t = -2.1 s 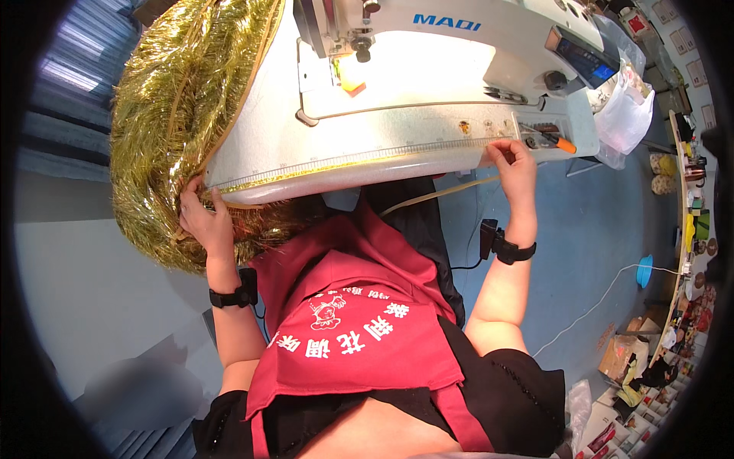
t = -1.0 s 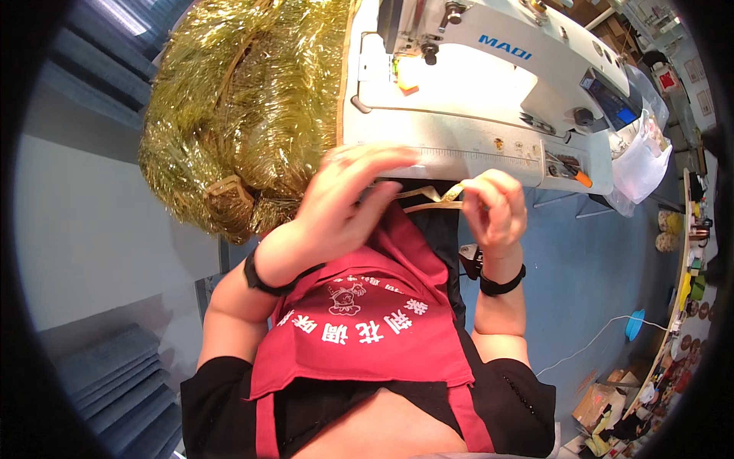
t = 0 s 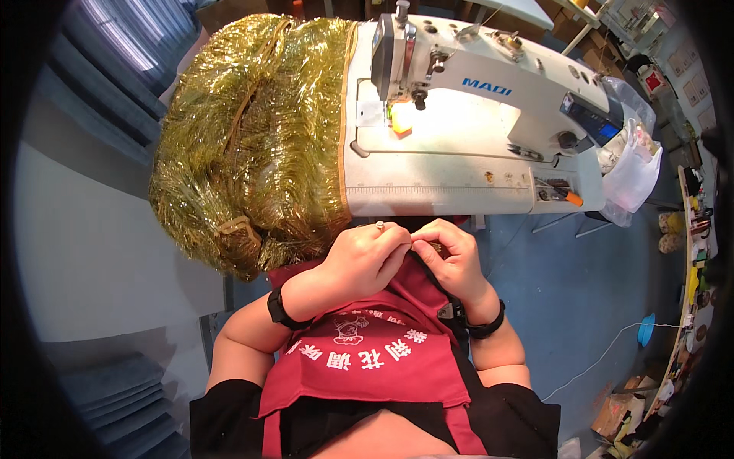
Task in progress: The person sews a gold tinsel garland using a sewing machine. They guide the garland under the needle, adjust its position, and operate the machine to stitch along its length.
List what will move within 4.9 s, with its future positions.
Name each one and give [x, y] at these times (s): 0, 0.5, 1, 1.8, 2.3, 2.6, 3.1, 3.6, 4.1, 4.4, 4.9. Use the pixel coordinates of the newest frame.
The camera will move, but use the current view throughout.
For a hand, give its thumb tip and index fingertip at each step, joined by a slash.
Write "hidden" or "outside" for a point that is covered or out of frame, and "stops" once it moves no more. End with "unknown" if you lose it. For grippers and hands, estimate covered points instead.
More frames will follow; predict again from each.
gold tinsel fringe garland: [258, 138] [258, 138] [247, 162] [247, 156] [233, 149] [226, 142] [269, 186] [256, 192] [240, 186] [236, 186] [277, 198]
narrow gold ribbon: [413, 243] [389, 254] [396, 277] [398, 258] [398, 258] [398, 258] hidden hidden hidden hidden hidden
left hand: [403, 248]/[400, 243] [359, 218]/[369, 207] [350, 231]/[358, 218] [385, 322]/[391, 311] [338, 205]/[364, 186] [359, 248]/[364, 245] [283, 182]/[272, 172] [193, 170]/[188, 165] [197, 159]/[192, 157] [182, 159]/[183, 158] [280, 144]/[292, 146]
right hand: [414, 244]/[413, 237] [406, 277]/[406, 274] [423, 333]/[419, 330] [364, 222]/[360, 225] [360, 280]/[360, 280] [386, 315]/[383, 312] [456, 292]/[456, 292] [466, 254]/[470, 254] [472, 245]/[476, 247] [473, 240]/[476, 243] [400, 260]/[401, 255]

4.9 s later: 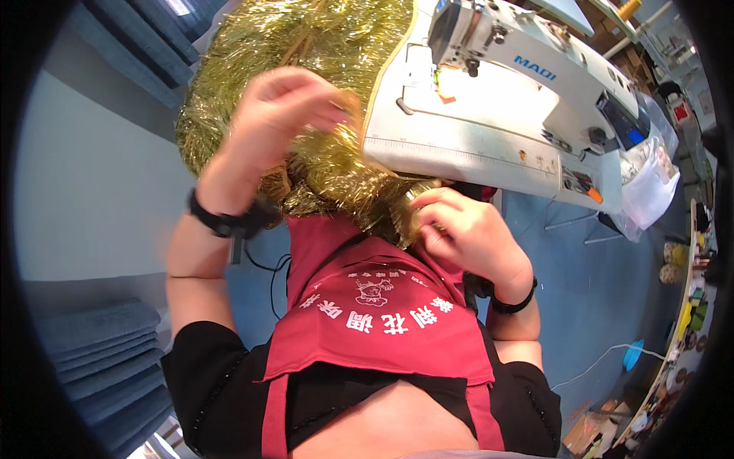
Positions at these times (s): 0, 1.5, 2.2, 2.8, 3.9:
gold tinsel fringe garland: [321, 138] [308, 97] [325, 114] [318, 83] [319, 140]
narrow gold ribbon: hidden [420, 164] [396, 160] [301, 158] [403, 178]
left hand: [323, 89]/[334, 94] [409, 160]/[410, 157] [386, 47]/[388, 44] [269, 14]/[271, 10] [408, 104]/[404, 100]
right hand: [431, 229]/[432, 223] [436, 170]/[428, 162] [402, 252]/[401, 246] [334, 273]/[332, 263] [434, 193]/[436, 188]

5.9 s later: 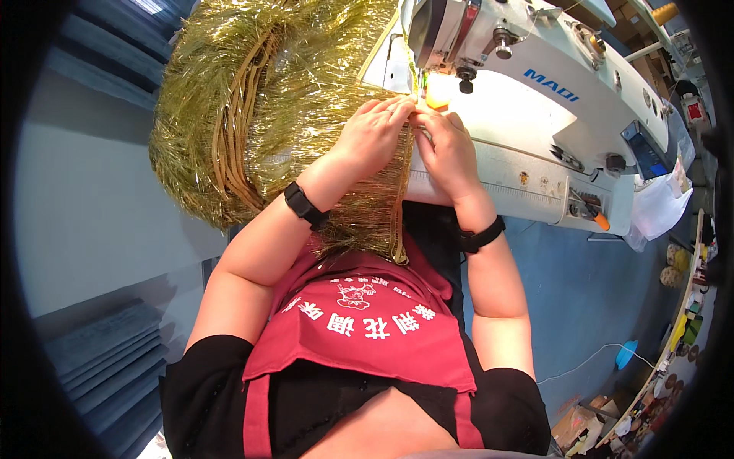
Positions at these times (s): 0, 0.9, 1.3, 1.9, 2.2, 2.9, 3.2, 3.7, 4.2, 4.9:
narrow gold ribbon: [404, 184] [404, 197] [404, 196] [415, 180] [416, 174] [420, 172] [420, 173] [418, 174] stops
left hand: [394, 127]/[411, 104] [407, 127]/[415, 109] [411, 139]/[415, 109] [418, 122]/[423, 95] [420, 125]/[423, 98] [425, 127]/[428, 101] [425, 128]/[427, 101] [424, 125]/[426, 100] [424, 121]/[426, 100] [425, 125]/[425, 110]
right hand: [418, 134]/[417, 119] [404, 155]/[409, 153] [404, 167]/[409, 163] [458, 81]/[463, 83] [456, 83]/[459, 85] [461, 87]/[464, 89] [463, 88]/[468, 90] [464, 84]/[471, 86] [431, 151]/[436, 146] [420, 168]/[425, 164]

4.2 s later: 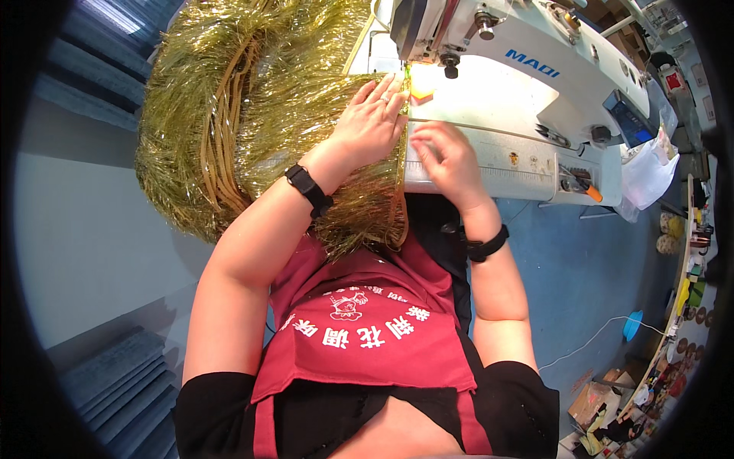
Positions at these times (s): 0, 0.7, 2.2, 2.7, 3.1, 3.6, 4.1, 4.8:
narrow gold ribbon: [401, 172] [400, 172] [404, 179] [401, 167] [403, 165] [395, 165] [394, 156] [401, 153]
left hand: [403, 116]/[402, 94] [405, 120]/[403, 104] [399, 129]/[407, 111] [394, 126]/[404, 105] [390, 115]/[405, 97] [371, 127]/[404, 106] [377, 159]/[396, 141] [372, 161]/[403, 140]
right hand: [414, 144]/[418, 139] [404, 163]/[409, 159] [407, 158]/[410, 150] [408, 153]/[408, 143] [411, 192]/[411, 189] [385, 203]/[389, 189] [381, 202]/[383, 199] [382, 215]/[384, 216]

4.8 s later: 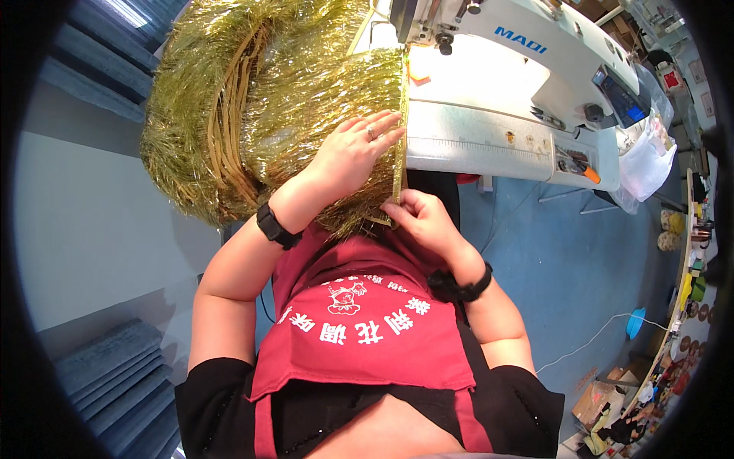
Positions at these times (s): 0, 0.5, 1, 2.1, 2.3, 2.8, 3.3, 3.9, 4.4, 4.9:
narrow gold ribbon: [400, 143] [395, 111] [403, 127] [402, 128] [403, 131] [403, 129] stops
left hand: [371, 152]/[402, 130] [378, 161]/[398, 140] [400, 203]/[420, 182] [405, 219]/[418, 196] [406, 220]/[419, 197] [410, 217]/[419, 192] stops
right hand: [383, 208]/[384, 209] [419, 174]/[408, 157] [409, 194]/[407, 182] [414, 210]/[411, 203] [415, 208]/[413, 201] [413, 204]/[409, 197] [410, 202]/[409, 196] [410, 201]/[409, 195] stops

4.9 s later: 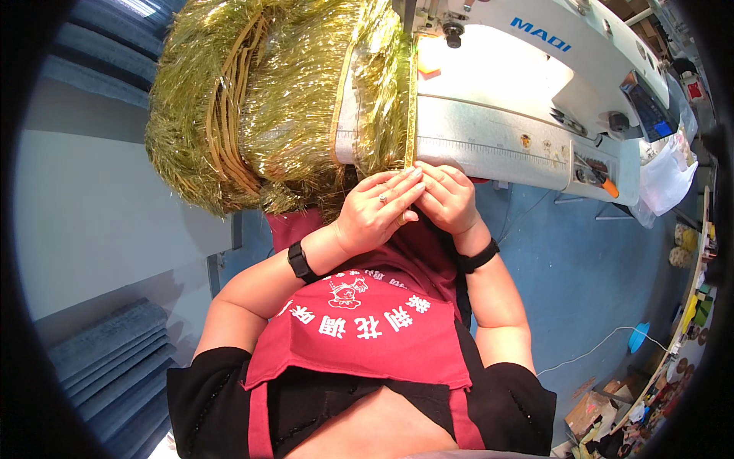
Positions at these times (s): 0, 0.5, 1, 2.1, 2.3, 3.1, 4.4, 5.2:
gold tinsel fringe garland: [281, 101] [280, 98] [281, 99] [282, 103] [335, 66] [285, 95] [285, 87] [288, 89]
narrow gold ribbon: [412, 115] [412, 112] [410, 114] [406, 135] [411, 139] [415, 121] [403, 119] [382, 102]
right hand: [417, 194]/[415, 184] [417, 194]/[416, 186] [417, 195]/[414, 185] [409, 199]/[407, 193] [413, 206]/[408, 198] [405, 191]/[408, 175] [384, 197]/[384, 183] [401, 178]/[397, 160]

